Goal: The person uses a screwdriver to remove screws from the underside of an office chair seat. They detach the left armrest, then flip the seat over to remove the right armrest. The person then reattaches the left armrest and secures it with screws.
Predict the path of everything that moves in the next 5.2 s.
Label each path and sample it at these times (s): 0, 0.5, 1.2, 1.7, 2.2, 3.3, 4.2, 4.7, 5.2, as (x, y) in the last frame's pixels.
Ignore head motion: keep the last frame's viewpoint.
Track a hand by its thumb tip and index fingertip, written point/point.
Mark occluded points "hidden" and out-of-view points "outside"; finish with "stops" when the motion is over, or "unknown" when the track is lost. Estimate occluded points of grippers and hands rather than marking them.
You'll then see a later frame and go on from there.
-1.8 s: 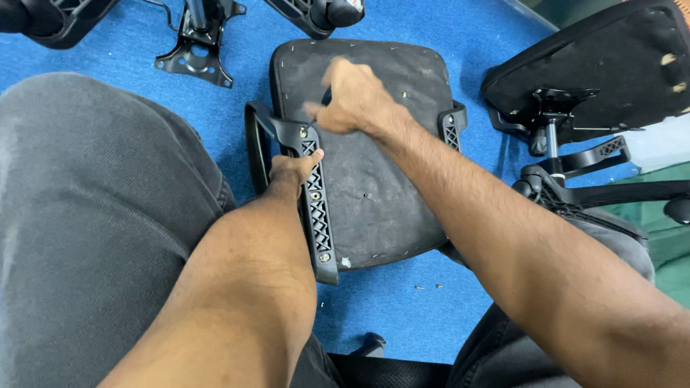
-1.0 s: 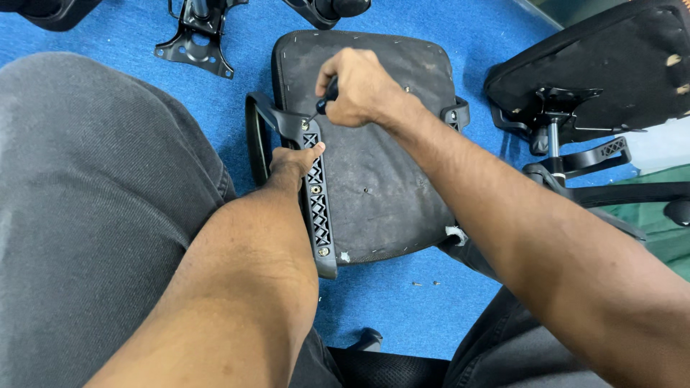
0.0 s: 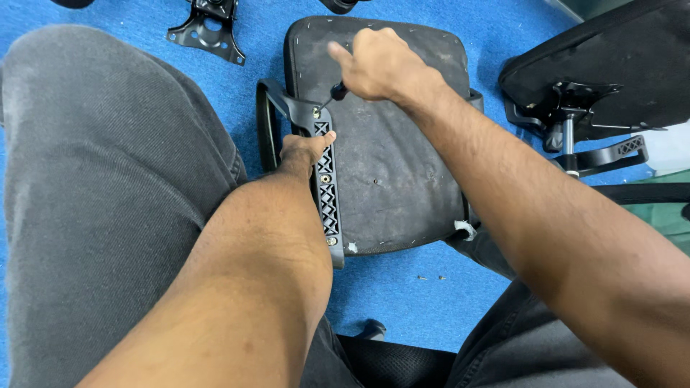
black-handled screwdriver: (337, 93) (334, 89) (336, 91) (342, 85) (343, 85) (166, 59) stops
metal screw: (317, 112) (317, 112) (317, 112) (317, 112) (317, 112) (317, 112) (317, 112) (321, 113) (353, 116)
left hand: (334, 136)/(301, 145) (294, 83)/(285, 114) (303, 90)/(285, 114) (299, 89)/(278, 116) (299, 87)/(284, 115) (302, 90)/(287, 117) (311, 101)/(299, 121) (312, 100)/(295, 119) (312, 97)/(291, 120)
right hand: (337, 55)/(366, 67) (344, 61)/(360, 67) (337, 60)/(367, 71) (357, 84)/(359, 58) (334, 84)/(364, 40) (340, 144)/(352, 130) (322, 135)/(321, 132) (317, 118)/(315, 129) (327, 116)/(336, 119)

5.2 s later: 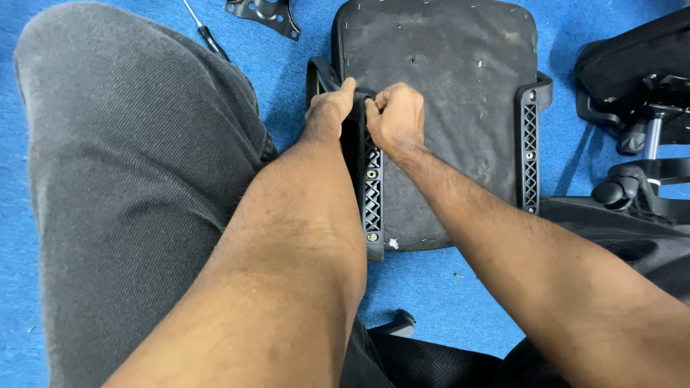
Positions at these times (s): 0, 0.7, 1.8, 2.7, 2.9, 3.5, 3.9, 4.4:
black-handled screwdriver: (205, 32) (205, 32) hidden (396, 215) (408, 218) (454, 227) (450, 217) (447, 221)
black plastic lattice armrest: (371, 167) (373, 159) (401, 142) (401, 142) (401, 142) (361, 109) (362, 111) (366, 115)
metal screw: (391, 87) (420, 72) stops
left hand: (355, 80)/(330, 103) (351, 78)/(317, 87) (230, 90)/(218, 101) (381, 164)/(371, 174) (412, 199)/(403, 207) (367, 149)/(343, 140) (377, 168)/(344, 152) (379, 168)/(342, 152)
right hand: (370, 101)/(379, 106) (435, 125)/(426, 133) (429, 128)/(421, 134) (420, 181)/(405, 207) (409, 204)/(401, 218) (434, 210)/(448, 211) (423, 211)/(431, 215) (421, 213)/(429, 214)

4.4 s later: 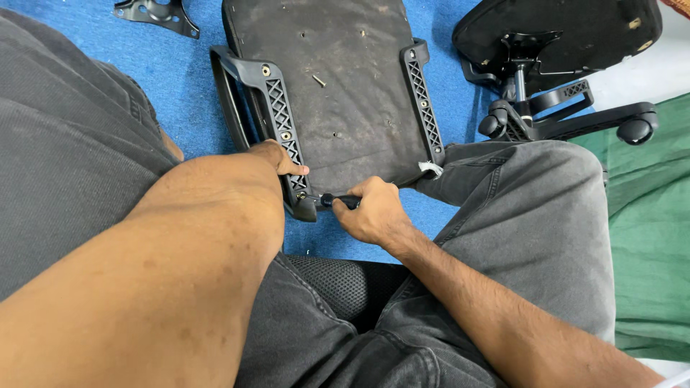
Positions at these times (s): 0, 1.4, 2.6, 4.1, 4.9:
black-handled screwdriver: (334, 200) (335, 192) (319, 197) (323, 195) (334, 189)
right hand: (336, 204)/(346, 205) (332, 202)/(346, 195) (327, 179)/(339, 202) (330, 186)/(352, 196) (330, 193)/(342, 186)

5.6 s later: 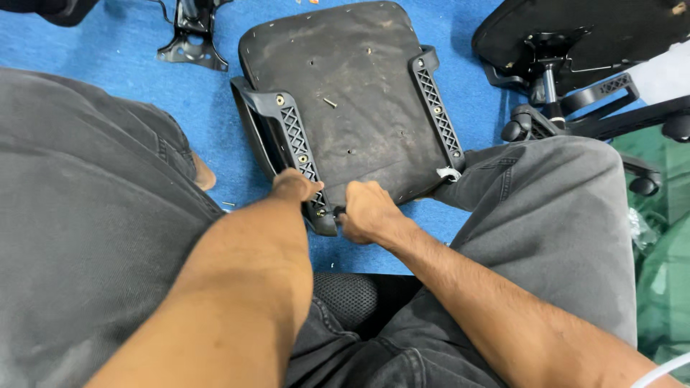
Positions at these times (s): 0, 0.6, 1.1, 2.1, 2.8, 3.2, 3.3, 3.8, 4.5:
right hand: (347, 218)/(359, 209) (344, 211)/(346, 221) (333, 240)/(334, 237) (339, 231)/(342, 228) (344, 217)/(341, 228) (336, 227)/(350, 225) (343, 232)/(349, 230) (339, 216)/(351, 215) (346, 222)/(354, 221)

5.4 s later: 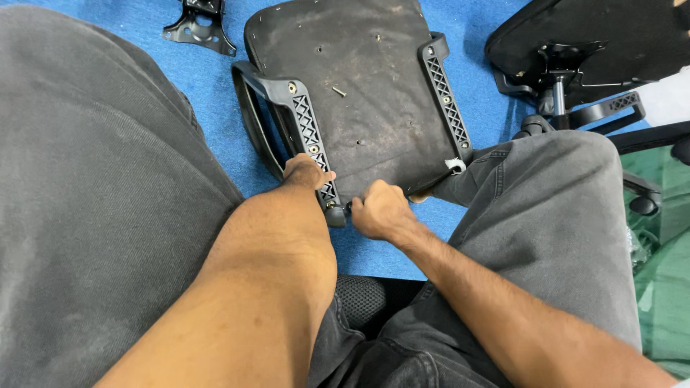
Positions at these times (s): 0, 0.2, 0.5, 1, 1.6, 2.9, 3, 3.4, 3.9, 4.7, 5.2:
right hand: (355, 200)/(369, 207) (362, 217)/(364, 212) (356, 197)/(369, 208) (353, 218)/(356, 216) (357, 193)/(360, 214) (354, 215)/(363, 218) (360, 220)/(363, 217) (349, 202)/(357, 214) (358, 219)/(368, 220) (356, 205)/(371, 211) (352, 215)/(362, 221)

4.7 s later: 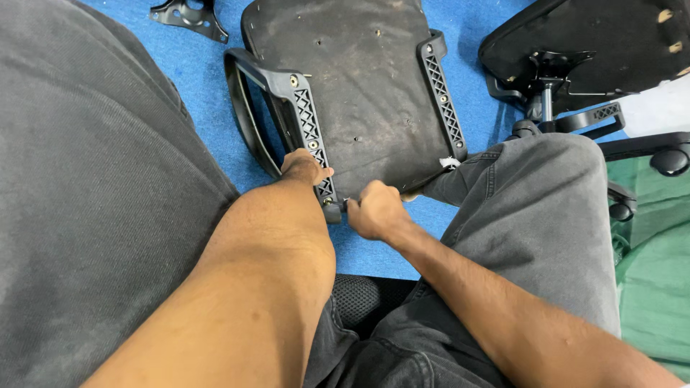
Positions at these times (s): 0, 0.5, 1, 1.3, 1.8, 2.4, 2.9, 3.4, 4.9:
right hand: (352, 204)/(367, 210) (348, 214)/(357, 220) (350, 208)/(362, 219) (355, 215)/(363, 196) (352, 205)/(366, 219) (362, 194)/(360, 206) (361, 218)/(355, 208) (348, 205)/(346, 212) (355, 193)/(357, 213)

